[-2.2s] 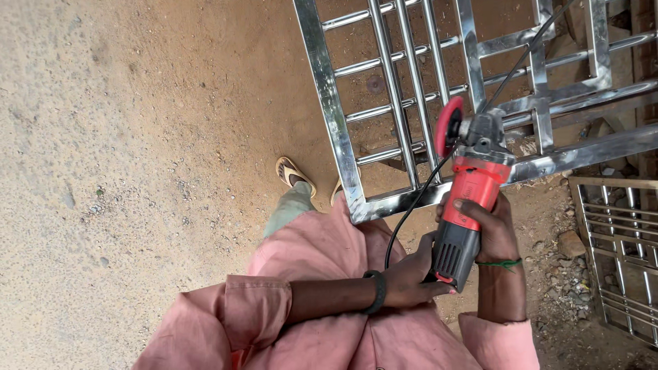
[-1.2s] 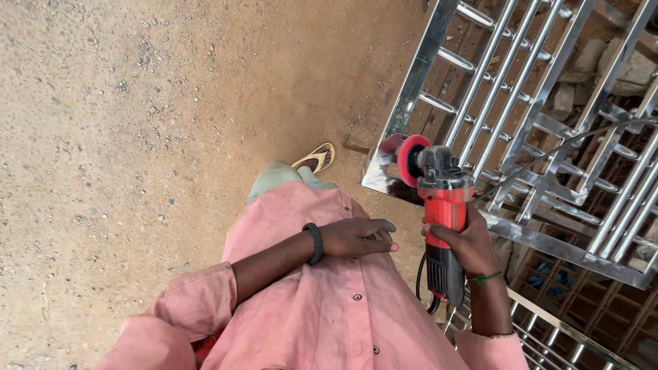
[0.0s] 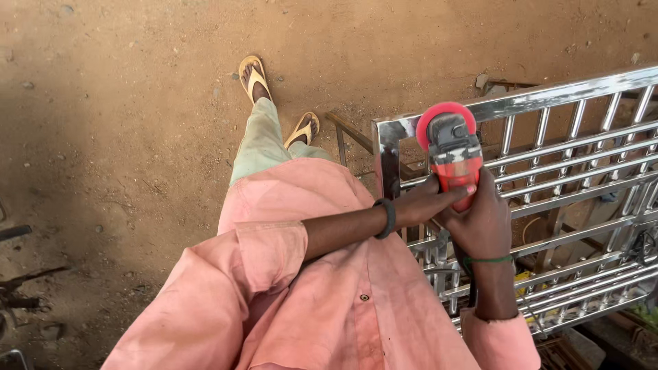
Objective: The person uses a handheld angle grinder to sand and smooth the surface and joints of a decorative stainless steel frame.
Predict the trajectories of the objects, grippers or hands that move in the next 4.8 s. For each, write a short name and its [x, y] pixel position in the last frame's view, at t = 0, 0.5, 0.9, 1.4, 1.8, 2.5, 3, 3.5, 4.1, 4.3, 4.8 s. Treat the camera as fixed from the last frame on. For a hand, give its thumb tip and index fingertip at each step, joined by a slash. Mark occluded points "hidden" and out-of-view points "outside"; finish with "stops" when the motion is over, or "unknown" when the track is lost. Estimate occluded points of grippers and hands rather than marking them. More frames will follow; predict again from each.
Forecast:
red and black corded angle grinder: [458, 173] [449, 139] [448, 142] [450, 136] [445, 131] [422, 103] [423, 95] [419, 95] [440, 153] [425, 174] [422, 186]
left hand: [465, 187]/[462, 178] [464, 151]/[475, 138] [463, 156]/[477, 144] [467, 147]/[477, 136] [466, 142]/[479, 133] [435, 103]/[461, 100] [437, 90]/[455, 87] [433, 92]/[457, 89] [460, 160]/[441, 140] [444, 185]/[433, 163] [436, 202]/[435, 180]
right hand: [433, 201]/[466, 168] [438, 182]/[464, 135] [437, 185]/[462, 138] [443, 175]/[471, 137] [444, 173]/[465, 132] [429, 137]/[432, 94] [430, 129]/[428, 85] [423, 128]/[421, 82] [424, 186]/[434, 143] [413, 206]/[421, 159] [415, 215]/[431, 180]

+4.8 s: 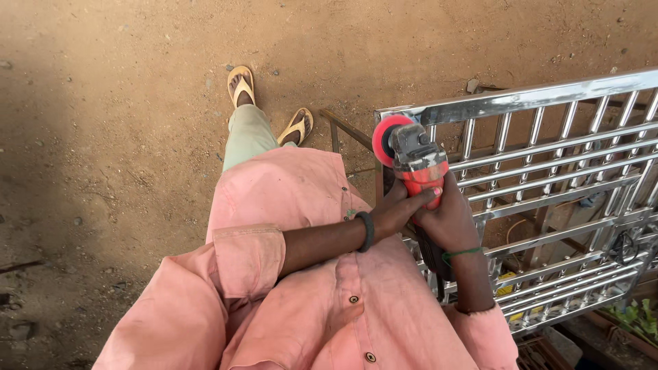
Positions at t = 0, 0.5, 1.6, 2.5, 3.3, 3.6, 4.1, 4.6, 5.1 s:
red and black corded angle grinder: [424, 180] [419, 187] [400, 218] [431, 170] [425, 172] [432, 170] [436, 164] [429, 155] [437, 186]
left hand: [438, 195]/[436, 175] [420, 219]/[404, 209] [350, 231]/[348, 217] [437, 179]/[444, 170] [436, 179]/[445, 165] [440, 178]/[449, 169] [446, 170]/[458, 165] [437, 162]/[455, 156] [449, 188]/[445, 193]
right hand: [417, 207]/[433, 174] [405, 203]/[425, 177] [385, 228]/[423, 205] [420, 197]/[456, 143] [419, 204]/[444, 140] [427, 201]/[456, 137] [428, 193]/[460, 133] [422, 186]/[457, 126] [429, 203]/[449, 158]

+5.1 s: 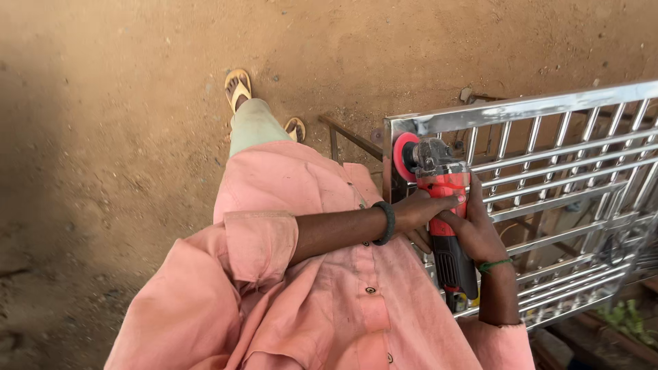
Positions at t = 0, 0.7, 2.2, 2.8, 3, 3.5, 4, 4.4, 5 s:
red and black corded angle grinder: [446, 195] [425, 182] [386, 186] [430, 202] [430, 197] [432, 186] [440, 180] [447, 182] [462, 185]
left hand: [459, 198]/[453, 203] [436, 183]/[428, 198] [384, 197]/[378, 207] [419, 230]/[399, 219] [427, 242]/[461, 240] [449, 220]/[482, 233] [457, 214]/[488, 218] [462, 216]/[492, 221] [469, 224]/[496, 221]
right hand: [439, 212]/[458, 169] [416, 188]/[435, 172] [368, 175]/[401, 174] [419, 220]/[440, 192] [420, 222]/[434, 195] [431, 218]/[439, 193] [440, 212]/[441, 184] [452, 215]/[450, 191] [471, 217]/[470, 197]

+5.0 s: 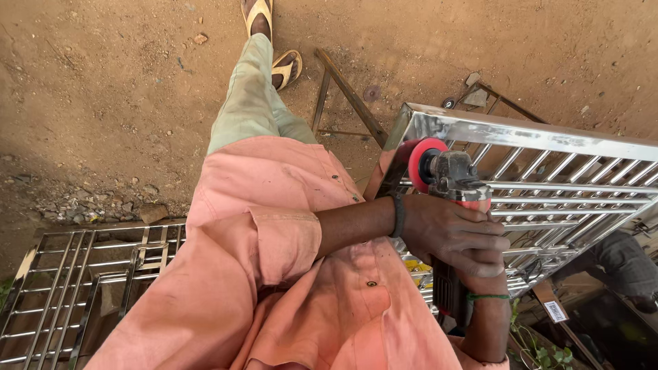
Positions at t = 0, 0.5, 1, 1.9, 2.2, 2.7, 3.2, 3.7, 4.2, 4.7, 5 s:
red and black corded angle grinder: [463, 206] [450, 211] [466, 195] [473, 183] [460, 186] [460, 189] [447, 193] [451, 177] [453, 189] [442, 198] [448, 195]
left hand: [462, 260]/[495, 271] [463, 259]/[490, 273] [446, 243]/[523, 262] [458, 237]/[498, 256] [446, 230]/[470, 242] [327, 159]/[331, 152] [231, 118]/[223, 105] [238, 164]/[229, 152] [215, 230]/[209, 222] stops
right hand: [453, 233]/[460, 212] [444, 238]/[453, 213] [472, 223]/[477, 194] [466, 211]/[479, 184] [453, 199]/[471, 182] [432, 203]/[489, 189] [430, 203]/[474, 191] [428, 194]/[470, 179] [427, 203]/[471, 191] [423, 211]/[463, 203] [429, 208]/[468, 202]

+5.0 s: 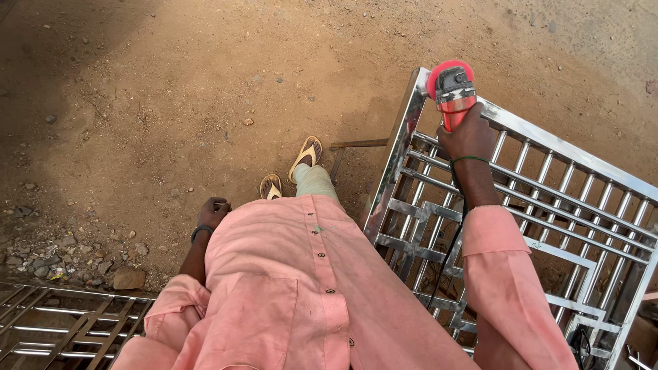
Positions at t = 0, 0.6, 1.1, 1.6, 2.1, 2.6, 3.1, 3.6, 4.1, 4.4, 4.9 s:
red and black corded angle grinder: [455, 108] [453, 91] [449, 80] [457, 85] [454, 103] [455, 125] [477, 158] [498, 137] [502, 124] [494, 132] [476, 148]
left hand: [233, 198]/[227, 197] [232, 200]/[228, 200] [228, 200]/[225, 200] [229, 197]/[226, 199] [248, 167]/[242, 166] [278, 130]/[272, 128] [483, 147]/[460, 174] [508, 117]/[506, 149] [512, 108]/[514, 138] [501, 121]/[500, 144] [486, 149]/[482, 159]
right hand: [442, 129]/[472, 112] [439, 116]/[469, 97] [435, 106]/[466, 85] [442, 109]/[472, 91] [435, 124]/[465, 113] [434, 136]/[465, 131] [467, 164]/[483, 161] [499, 137]/[502, 136] [503, 131]/[505, 132] [494, 136]/[498, 129] [475, 147]/[487, 136]

